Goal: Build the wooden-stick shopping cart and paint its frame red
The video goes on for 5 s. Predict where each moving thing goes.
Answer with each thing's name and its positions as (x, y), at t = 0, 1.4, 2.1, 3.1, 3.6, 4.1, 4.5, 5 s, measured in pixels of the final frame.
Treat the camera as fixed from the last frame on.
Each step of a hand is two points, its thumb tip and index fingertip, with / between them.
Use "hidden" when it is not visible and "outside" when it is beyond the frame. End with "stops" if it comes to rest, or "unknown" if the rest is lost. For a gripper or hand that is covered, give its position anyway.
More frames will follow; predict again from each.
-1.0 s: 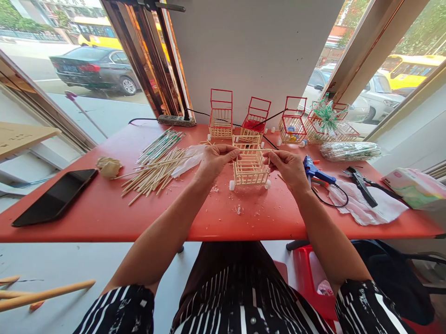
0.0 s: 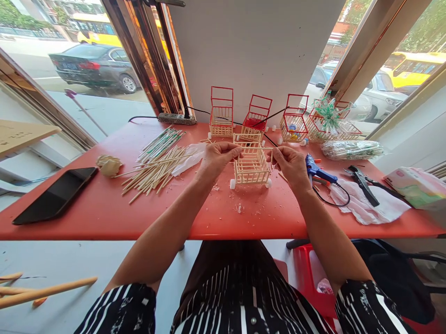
U-shaped wooden stick handle: (257, 148) (257, 148) (258, 151) (259, 152) (258, 149) (250, 121) stops
left hand: (247, 146)/(243, 152) (247, 145)/(242, 154) (249, 149)/(244, 154) (251, 150)/(245, 156) (250, 149)/(244, 155) (238, 120)/(235, 124) stops
right hand: (272, 146)/(268, 156) (277, 144)/(270, 159) (273, 148)/(269, 160) (274, 148)/(270, 162) (274, 146)/(269, 160) (261, 121)/(262, 130) (257, 116)/(260, 125) (258, 119)/(260, 128)

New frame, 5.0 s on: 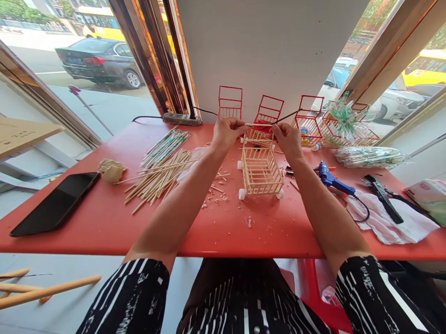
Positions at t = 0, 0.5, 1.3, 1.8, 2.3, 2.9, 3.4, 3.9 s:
U-shaped wooden stick handle: (259, 124) (259, 125) (258, 126) (259, 121) (263, 125) (263, 147) (256, 140) (256, 139)
blue hot glue gun: (332, 180) (332, 180) (332, 180) (332, 180) (332, 180) (332, 180) (332, 179) (367, 172)
left hand: (250, 128)/(247, 127) (251, 128)/(247, 127) (249, 131)/(246, 127) (247, 125)/(246, 124) (248, 128)/(244, 130) (251, 154)/(243, 156) (245, 148)/(237, 153) (244, 148)/(238, 154)
right hand: (269, 123)/(271, 133) (271, 125)/(271, 133) (270, 124)/(270, 134) (273, 120)/(271, 129) (283, 125)/(282, 137) (337, 186)/(335, 175) (336, 186)/(338, 177) (348, 176)/(344, 186)

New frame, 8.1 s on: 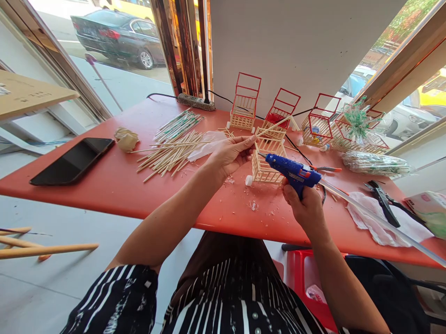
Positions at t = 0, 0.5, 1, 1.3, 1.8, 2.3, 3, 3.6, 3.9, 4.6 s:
blue hot glue gun: hidden hidden hidden (293, 174) (290, 176) (293, 176) (294, 175) (290, 176) (291, 176) (306, 172)

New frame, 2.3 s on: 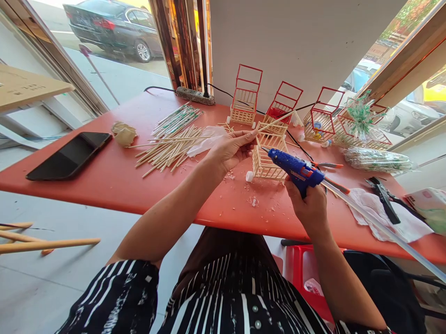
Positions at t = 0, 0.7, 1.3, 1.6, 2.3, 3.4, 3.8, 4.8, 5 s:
U-shaped wooden stick handle: (277, 121) (277, 121) (277, 119) (276, 118) (273, 113) (262, 101) (268, 106) (283, 102) (280, 105)
blue hot glue gun: (297, 171) (298, 170) (294, 170) (296, 170) (312, 166) (342, 174) (350, 177) stops
left hand: (262, 130)/(256, 136) (266, 130)/(256, 137) (266, 128)/(255, 137) (266, 128)/(255, 136) (261, 125)/(253, 132) (250, 115)/(244, 123) (253, 118)/(248, 124) (268, 105)/(265, 104) (270, 106)/(265, 105)
right hand: (286, 181)/(287, 184) (287, 180)/(287, 183) (284, 180)/(285, 183) (285, 181)/(286, 183) (306, 182)/(310, 166) (338, 183)/(335, 169) (353, 176)/(351, 167) unknown

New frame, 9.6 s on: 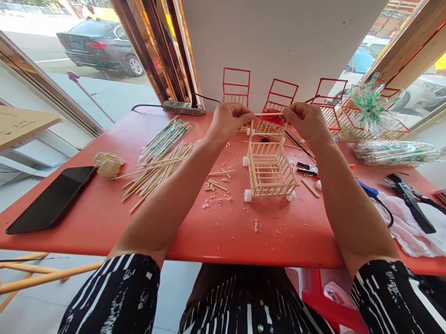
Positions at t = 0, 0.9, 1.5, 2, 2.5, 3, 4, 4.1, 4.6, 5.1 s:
left hand: (254, 118)/(253, 117) (254, 120)/(252, 116) (254, 120)/(253, 117) (254, 121)/(252, 116) (253, 121)/(253, 118) (253, 122)/(253, 117) (254, 121)/(253, 117) (254, 122)/(252, 116) (256, 127)/(251, 126) (256, 128)/(251, 125)

